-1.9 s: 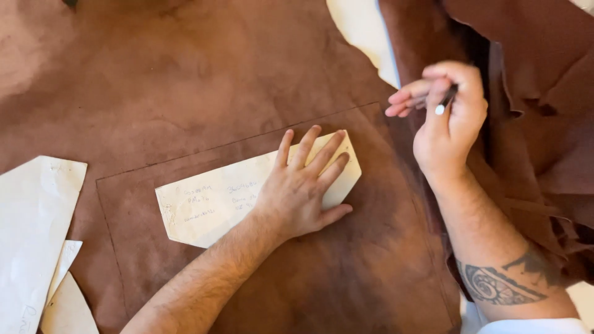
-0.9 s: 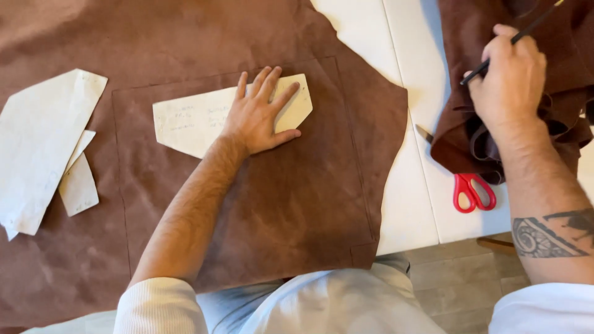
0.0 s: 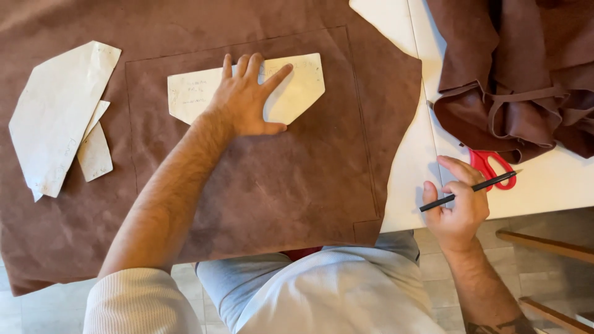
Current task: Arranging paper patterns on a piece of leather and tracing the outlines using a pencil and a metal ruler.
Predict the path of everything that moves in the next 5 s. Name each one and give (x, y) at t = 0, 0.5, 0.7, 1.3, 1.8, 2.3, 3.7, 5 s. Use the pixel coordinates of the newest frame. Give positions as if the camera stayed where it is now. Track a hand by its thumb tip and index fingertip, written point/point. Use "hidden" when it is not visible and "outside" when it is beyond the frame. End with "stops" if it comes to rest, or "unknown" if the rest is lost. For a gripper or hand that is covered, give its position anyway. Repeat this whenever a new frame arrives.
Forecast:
cream six-sided paper pattern: (246, 93) (272, 110) (275, 107) (274, 77) (276, 68) (276, 67) (275, 67) (270, 68)
black pen: (469, 190) (473, 186) (474, 186) (473, 184) (475, 183) (476, 184) (475, 182) (462, 175)
left hand: (285, 129)/(289, 65) (308, 148)/(312, 88) (311, 143)/(313, 82) (314, 110)/(311, 48) (315, 104)/(312, 43) (314, 103)/(308, 43) (317, 102)/(313, 43) (313, 99)/(306, 48)
right hand: (430, 184)/(445, 193) (435, 181)/(449, 189) (436, 181)/(449, 188) (435, 179)/(449, 186) (437, 177)/(451, 184) (438, 177)/(451, 184) (439, 174)/(451, 184) (427, 168)/(437, 177)

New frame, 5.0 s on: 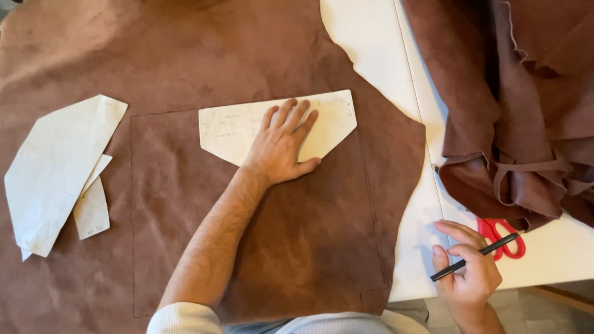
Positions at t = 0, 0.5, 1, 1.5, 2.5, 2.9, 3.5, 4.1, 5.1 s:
black pen: (475, 257) (393, 74) (395, 68) (383, 65) (377, 68) (377, 69) (376, 63) (379, 70) (371, 65)
left hand: (320, 161)/(314, 112) (320, 161)/(316, 114) (318, 159)/(315, 111) (320, 155)/(316, 110) (323, 157)/(309, 102) (323, 157)/(303, 100) (323, 155)/(302, 98) (337, 141)/(348, 105) (339, 138)/(347, 105)
right hand: (439, 247)/(449, 255) (387, 70)/(374, 65) (391, 60)/(380, 66) (377, 60)/(367, 69) (367, 62)/(364, 70) (367, 63)/(365, 71) (366, 57)/(359, 69) (370, 62)/(363, 72) (358, 66)/(361, 71)

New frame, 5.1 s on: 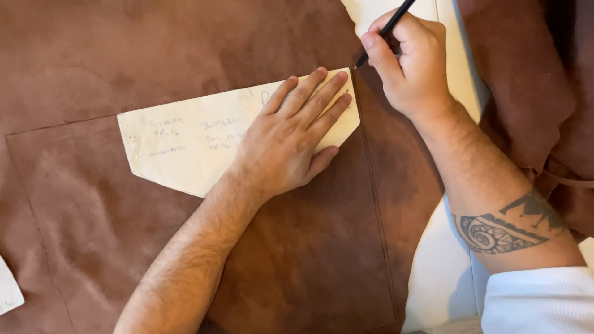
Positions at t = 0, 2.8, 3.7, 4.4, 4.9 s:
black pen: (388, 28) (377, 107) (357, 138) (347, 147) (345, 149)
left hand: (337, 145)/(349, 96) (336, 147)/(355, 119) (325, 150)/(315, 140) (282, 176)/(293, 165) (280, 184)/(271, 174)
right hand: (368, 30)/(370, 37) (355, 108)/(363, 112) (321, 158)/(331, 153) (312, 166)/(320, 167) (314, 167)/(319, 163)

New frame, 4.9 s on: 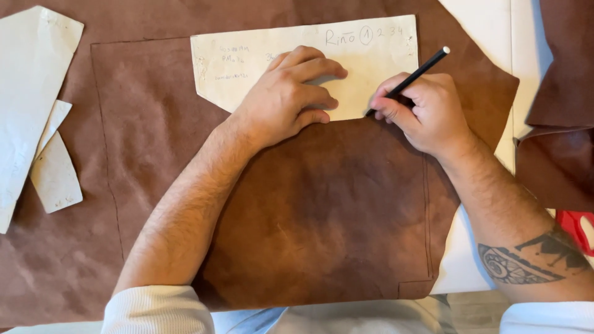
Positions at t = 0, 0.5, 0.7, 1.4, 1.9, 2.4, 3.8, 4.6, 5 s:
cream six-sided paper pattern: (304, 70) (300, 71) (301, 72) (303, 68) (301, 64) (302, 66) (307, 67) (288, 62) (291, 61)
black pen: (407, 82) (352, 93) (371, 104) (337, 100) (303, 98) (282, 98) outside (225, 59) (214, 45)
left hand: (333, 119)/(326, 108) (323, 102)/(329, 109) (310, 105)/(304, 97) (275, 112)/(294, 93) (263, 106)/(264, 100) (257, 115)/(235, 91) (303, 90)/(267, 50) (285, 95)/(283, 87) (281, 97)/(285, 92)
right hand: (374, 97)/(375, 100) (323, 113)/(332, 113) (332, 121)/(338, 114) (304, 115)/(306, 113) (273, 115)/(276, 116) (252, 116)/(256, 114) outside (205, 75)/(209, 75) (190, 61)/(198, 62)

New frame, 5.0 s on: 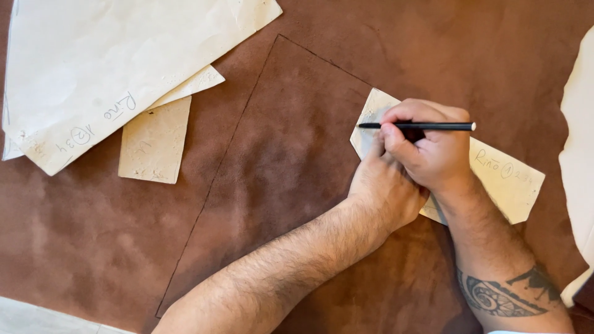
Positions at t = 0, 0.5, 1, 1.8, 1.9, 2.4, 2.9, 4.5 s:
cream six-sided paper pattern: (445, 163) (444, 163) (443, 162) (442, 162) (443, 163) (444, 161) (446, 161) (458, 183)
black pen: (416, 126) (424, 107) (428, 100) (433, 93) (432, 94) (423, 114) (413, 132) outside
left hand: (420, 188)/(413, 178) (433, 182)/(422, 146) (433, 181)/(426, 135) (434, 182)/(427, 135) (434, 182)/(427, 135) (435, 182)/(422, 146) (423, 181)/(419, 167) (438, 240)/(532, 164)
right hand: (378, 122)/(381, 125) (386, 101)/(391, 103) (390, 91)/(393, 93) (398, 84)/(400, 86) (397, 85)/(399, 86) (382, 107)/(388, 111) (374, 131)/(380, 135) outside

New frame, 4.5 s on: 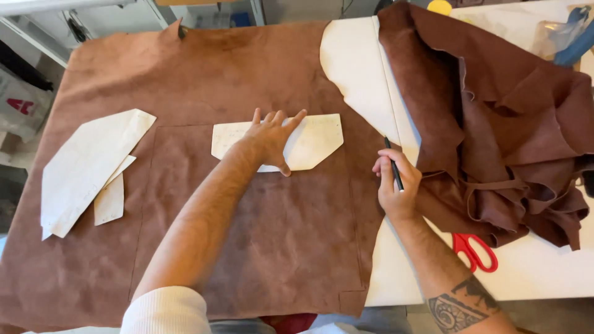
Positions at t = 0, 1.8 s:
cream six-sided paper pattern: (278, 142) (281, 118)
left hand: (289, 179)/(305, 111) (231, 153)/(224, 124)

